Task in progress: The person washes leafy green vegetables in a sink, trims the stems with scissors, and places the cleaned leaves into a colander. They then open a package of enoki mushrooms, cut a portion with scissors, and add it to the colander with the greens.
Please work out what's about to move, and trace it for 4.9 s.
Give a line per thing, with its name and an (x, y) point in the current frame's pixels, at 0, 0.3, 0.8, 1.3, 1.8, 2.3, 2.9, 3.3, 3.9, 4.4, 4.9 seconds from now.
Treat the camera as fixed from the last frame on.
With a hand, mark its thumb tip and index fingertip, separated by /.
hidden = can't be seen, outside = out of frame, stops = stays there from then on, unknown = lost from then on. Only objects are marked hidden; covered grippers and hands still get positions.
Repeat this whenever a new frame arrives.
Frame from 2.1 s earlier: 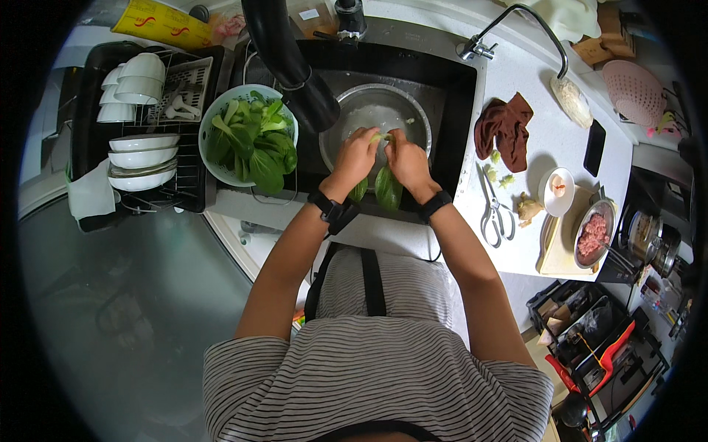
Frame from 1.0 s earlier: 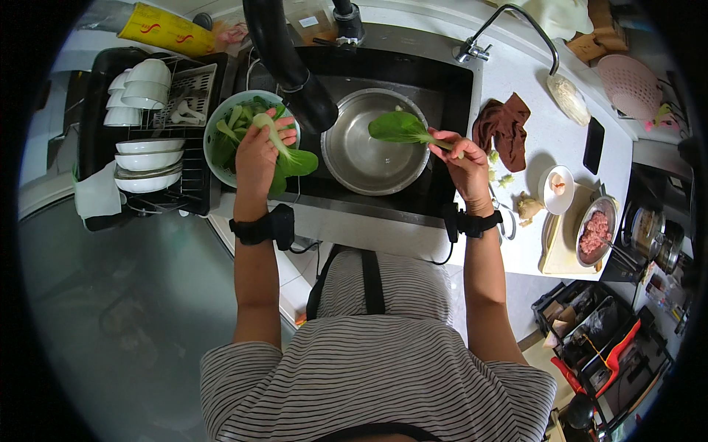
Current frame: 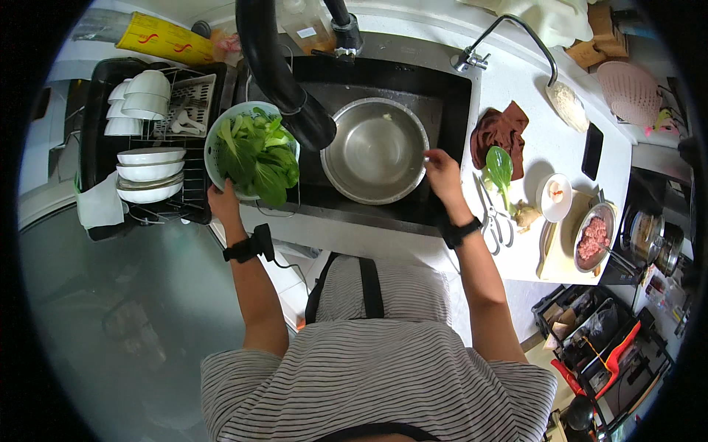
light blue colander of greens: (252, 151) (252, 154) (251, 148) (318, 142) (303, 135) (293, 145) (294, 142) (294, 147) (293, 147) (362, 142) (373, 153)
large steel bowl: (374, 151) (374, 151) (374, 151) (374, 151) (377, 151) (378, 151) (373, 148) (394, 123) (393, 109) (382, 148) (377, 150)
bok choy leaf: (236, 151) (236, 151) (236, 151) (295, 153) (279, 142) (272, 152) (274, 148) (274, 152) (272, 154) (347, 137) hidden
left hand: (227, 179)/(217, 183) (232, 186)/(229, 187) (235, 186)/(237, 182) (291, 179)/(294, 176) (280, 175)/(283, 171) (274, 184)/(276, 180) (272, 180)/(275, 176) (273, 184)/(276, 180) (272, 184)/(274, 180) (329, 158)/(331, 163) (326, 110)/(312, 97)
right hand: (425, 161)/(424, 152) (386, 127)/(384, 116) (407, 157)/(407, 148) (482, 176)/(487, 167) (407, 164)/(422, 160) (411, 167)/(415, 176) (408, 147)/(414, 143) (422, 136)/(428, 109) (432, 132)/(433, 105) (415, 164)/(431, 158) (404, 188)/(410, 179)

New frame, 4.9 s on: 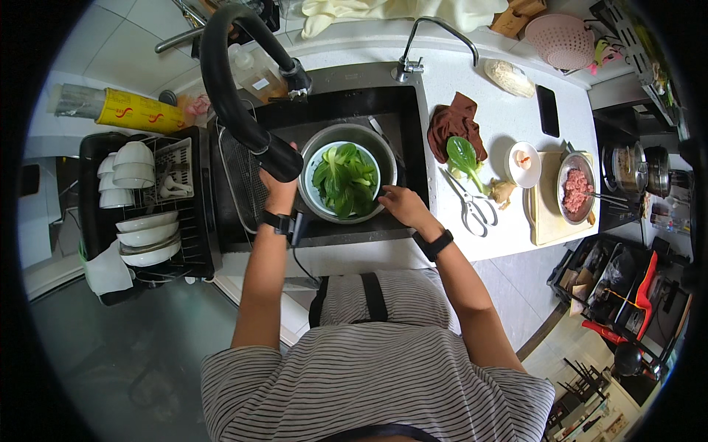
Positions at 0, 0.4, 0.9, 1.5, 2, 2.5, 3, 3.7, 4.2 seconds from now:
bok choy leaf piece: hidden hidden hidden hidden hidden hidden (360, 197) (376, 176) (374, 184)
left hand: (294, 149)/(280, 140) (289, 118)/(285, 95) (303, 162)/(300, 158) (320, 177)/(320, 179) (320, 179)/(320, 182) (356, 200)/(355, 200) (362, 187)/(355, 195) (367, 187)/(366, 182) (373, 195)/(374, 189)
right hand: (381, 200)/(385, 191) (399, 208)/(402, 197) (408, 209)/(410, 199) (397, 210)/(400, 202) (394, 214)/(397, 205) (392, 215)/(395, 206) (400, 214)/(404, 204) (378, 181)/(378, 186) (372, 185)/(376, 190)

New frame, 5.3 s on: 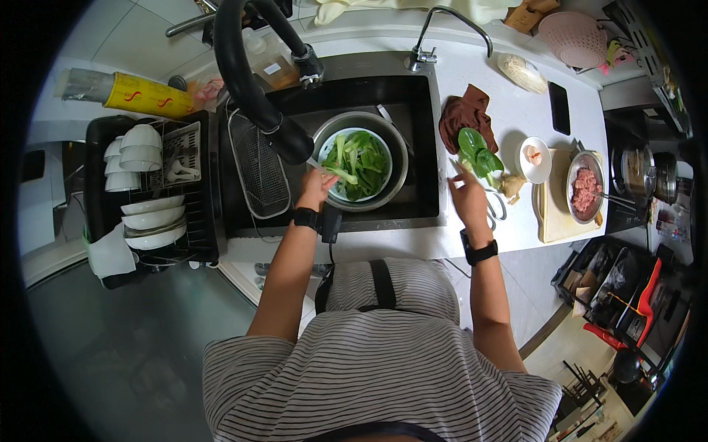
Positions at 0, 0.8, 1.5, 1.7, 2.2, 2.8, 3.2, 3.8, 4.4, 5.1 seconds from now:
grey kitchen scissors: (490, 199) (490, 199) (490, 199) (490, 199) (490, 199) (477, 190) (389, 204) (338, 201) (351, 194) (396, 197)
left hand: (324, 163)/(325, 165) (313, 176)/(308, 173) (327, 182)/(323, 178) (330, 186)/(328, 183) (333, 168)/(334, 170) (319, 181)/(321, 182) (321, 176)/(327, 177) (314, 177)/(324, 179) (328, 178)/(337, 173) (358, 173)/(367, 175)
right hand: (449, 182)/(460, 166) (380, 191)/(384, 179) (351, 200)/(348, 187) (353, 190)/(353, 186) (364, 203)/(363, 198) (483, 211)/(490, 187) (390, 206)/(380, 210) (339, 181)/(333, 209) (356, 211)/(364, 188) (413, 200)/(405, 214)

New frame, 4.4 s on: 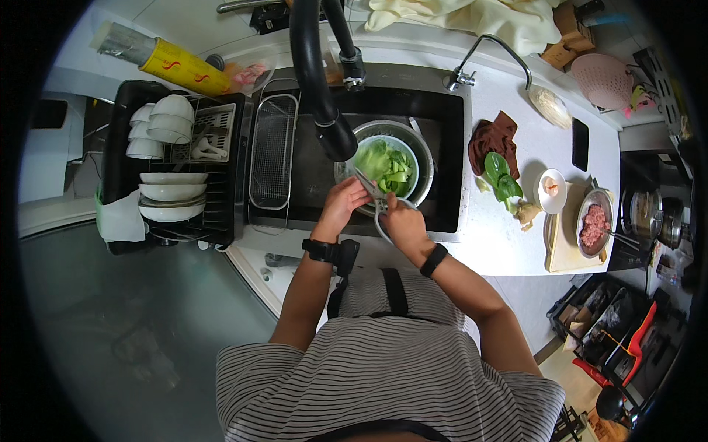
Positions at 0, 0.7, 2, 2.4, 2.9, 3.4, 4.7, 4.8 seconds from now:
grey kitchen scissors: (378, 199) (426, 208) (592, 49) (583, 43) (572, 38) (572, 38) hidden hidden
enoki mushroom bundle: (550, 106) (550, 106) (550, 106) (550, 106) (550, 106) (542, 99) (470, 222) (470, 222)
clear plastic wrap: (550, 106) (550, 106) (550, 106) (550, 106) (550, 106) (542, 99) (470, 222) (470, 222)
left hand: (357, 181)/(366, 177) (387, 180)/(395, 183) (336, 193)/(342, 193) (341, 198)/(345, 198) (349, 190)/(352, 191) (351, 193)/(354, 197) (462, 228)/(458, 198) (464, 226)/(458, 200)
right hand: (379, 216)/(390, 196) (440, 213)/(430, 225) (605, 52)/(588, 44) (578, 42)/(577, 49) (564, 102)/(573, 96) (547, 111)/(554, 96) (477, 233)/(481, 229) (475, 233)/(480, 229)

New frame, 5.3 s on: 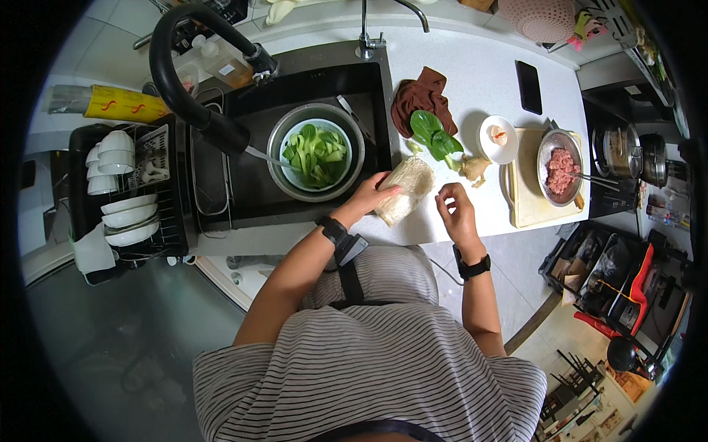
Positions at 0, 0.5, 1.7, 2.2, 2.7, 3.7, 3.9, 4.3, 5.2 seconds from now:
enoki mushroom bundle: (404, 190) (408, 186) (433, 190) (441, 190) (442, 194) (421, 185) (417, 184) (424, 207) (426, 212)
clear plastic wrap: (404, 190) (408, 186) (434, 190) (445, 191) (446, 194) (424, 211) (409, 204) (398, 195) (427, 173)
left hand: (401, 189)/(395, 175) (403, 190)/(397, 172) (360, 180)/(365, 173) (424, 199)/(434, 182) (424, 203)/(428, 172) (390, 218)/(398, 211) (373, 218)/(378, 212) (368, 206)/(377, 196) (424, 193)/(419, 173)
right hand: (432, 201)/(437, 195) (440, 185)/(439, 184) (502, 211)/(504, 208) (465, 206)/(468, 202) (459, 205)/(470, 194) (432, 204)/(435, 174) (422, 202)/(430, 167) (431, 202)/(449, 177) (440, 190)/(450, 169)

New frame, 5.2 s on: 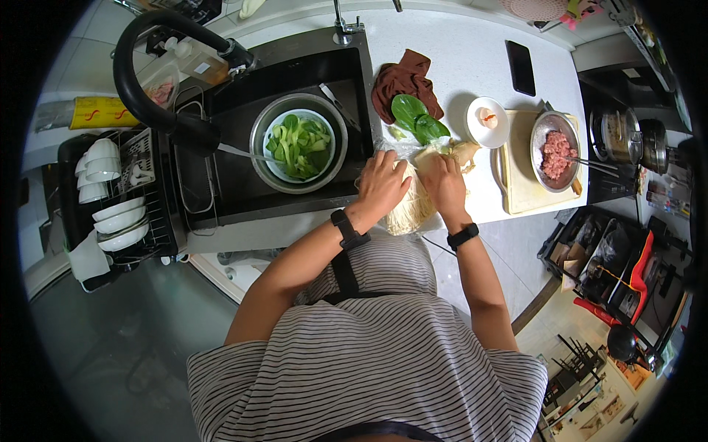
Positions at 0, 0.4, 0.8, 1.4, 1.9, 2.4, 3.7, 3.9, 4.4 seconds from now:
small enoki mushroom portion: hidden (444, 176) (448, 192) (432, 198) (409, 202) (438, 179) (291, 165) (292, 163) (280, 166)
left hand: (408, 181)/(402, 160) (400, 187)/(400, 171) (440, 191)/(438, 170) (428, 183)/(430, 179) (416, 181)/(416, 180) (441, 206)/(442, 151) (295, 149)/(307, 150) (295, 146)/(307, 146) (283, 151)/(295, 149)
right hand: (427, 176)/(436, 155) (458, 169)/(460, 153) (460, 182)/(456, 169) (443, 177)/(434, 171) (493, 168)/(481, 164) (447, 180)/(448, 168) (508, 52)/(492, 42) (530, 2)/outside outside

